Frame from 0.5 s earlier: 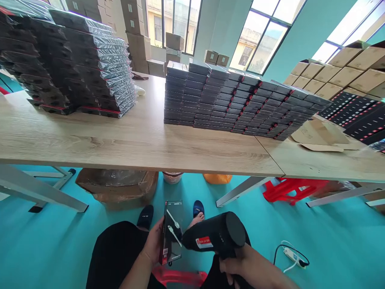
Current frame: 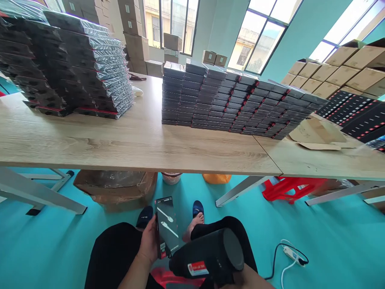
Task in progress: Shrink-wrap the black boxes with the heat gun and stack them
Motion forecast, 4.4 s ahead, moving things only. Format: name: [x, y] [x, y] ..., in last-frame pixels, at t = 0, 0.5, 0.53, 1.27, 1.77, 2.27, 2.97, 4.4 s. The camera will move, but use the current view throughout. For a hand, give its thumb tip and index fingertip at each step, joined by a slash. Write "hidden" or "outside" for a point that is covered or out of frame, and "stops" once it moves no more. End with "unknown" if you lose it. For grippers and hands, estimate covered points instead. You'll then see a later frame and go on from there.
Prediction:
black heat gun: [209, 256] [217, 233] [214, 235] [210, 221] [217, 222] [226, 223] [218, 240] [225, 235]
black cable box in shrink film: [167, 227] [159, 220] [158, 220] [159, 220] [158, 219] [160, 222] [164, 225] [161, 231]
left hand: [162, 214]/[167, 211] [154, 213]/[158, 211] [154, 214]/[157, 211] [155, 215]/[157, 217] [153, 215]/[157, 213] unknown
right hand: [220, 279]/[216, 269] [210, 258]/[205, 253] [209, 259]/[204, 254] [202, 251]/[199, 246] [214, 241]/[209, 237] [224, 243]/[217, 240] [216, 266]/[210, 265] [229, 254]/[220, 253]

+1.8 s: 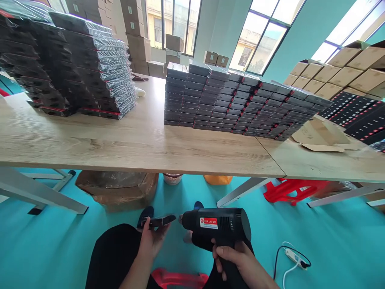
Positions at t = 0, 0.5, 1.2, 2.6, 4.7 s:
black heat gun: [219, 225] [228, 226] [220, 244] [228, 239] [211, 241]
black cable box in shrink film: [159, 222] [161, 224] [165, 228] [162, 234] [170, 232]
right hand: [216, 244]/[211, 241] [226, 247]/[220, 243] [219, 270]/[213, 269] [232, 258]/[223, 257] [220, 275]/[219, 273]

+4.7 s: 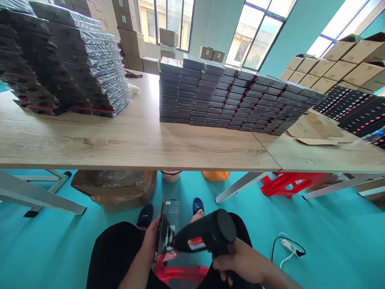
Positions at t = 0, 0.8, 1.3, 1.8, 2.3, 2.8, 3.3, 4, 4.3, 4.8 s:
black heat gun: [208, 235] [206, 231] [216, 226] [222, 231] [222, 230] [215, 210] [219, 232] [216, 220] [206, 215] [221, 209]
black cable box in shrink film: [168, 230] [156, 225] [159, 222] [160, 225] [167, 229] [172, 239] [168, 218] [166, 221] [166, 222] [170, 218]
left hand: [165, 216]/[171, 216] [150, 218]/[157, 214] [152, 218]/[155, 213] [156, 225]/[158, 213] [162, 227]/[162, 224] [169, 230]/[167, 230] [164, 226]/[166, 216] [165, 228]/[170, 218] [164, 227]/[169, 218] [163, 226]/[167, 216]
right hand: [217, 267]/[216, 265] [200, 262]/[199, 263] [215, 246]/[209, 243] [225, 254]/[219, 251] [221, 253]/[215, 249] [215, 229]/[209, 227] [223, 258]/[220, 256] [219, 241]/[214, 238] [209, 243]/[205, 238] [223, 225]/[218, 225]

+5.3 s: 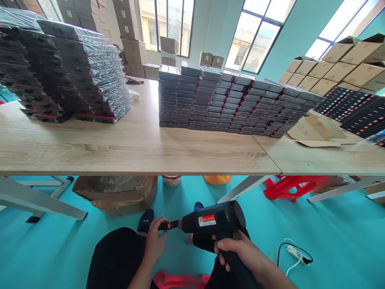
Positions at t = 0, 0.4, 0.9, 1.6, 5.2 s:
black heat gun: [217, 221] [203, 220] [221, 213] [204, 223] [213, 225]
right hand: [217, 242]/[212, 238] [206, 247]/[203, 240] [218, 232]/[215, 232] [203, 254]/[199, 246] [207, 256]/[204, 251]

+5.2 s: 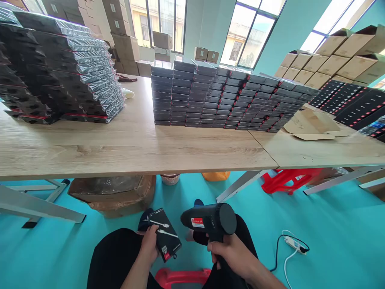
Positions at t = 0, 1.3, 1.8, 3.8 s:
black heat gun: [210, 221] [214, 236] [201, 227] [200, 217]
black cable box in shrink film: hidden [157, 239] [159, 236] [165, 231]
right hand: [205, 252]/[202, 247] [217, 265]/[215, 260] [210, 256]/[207, 251] [207, 242]/[205, 236]

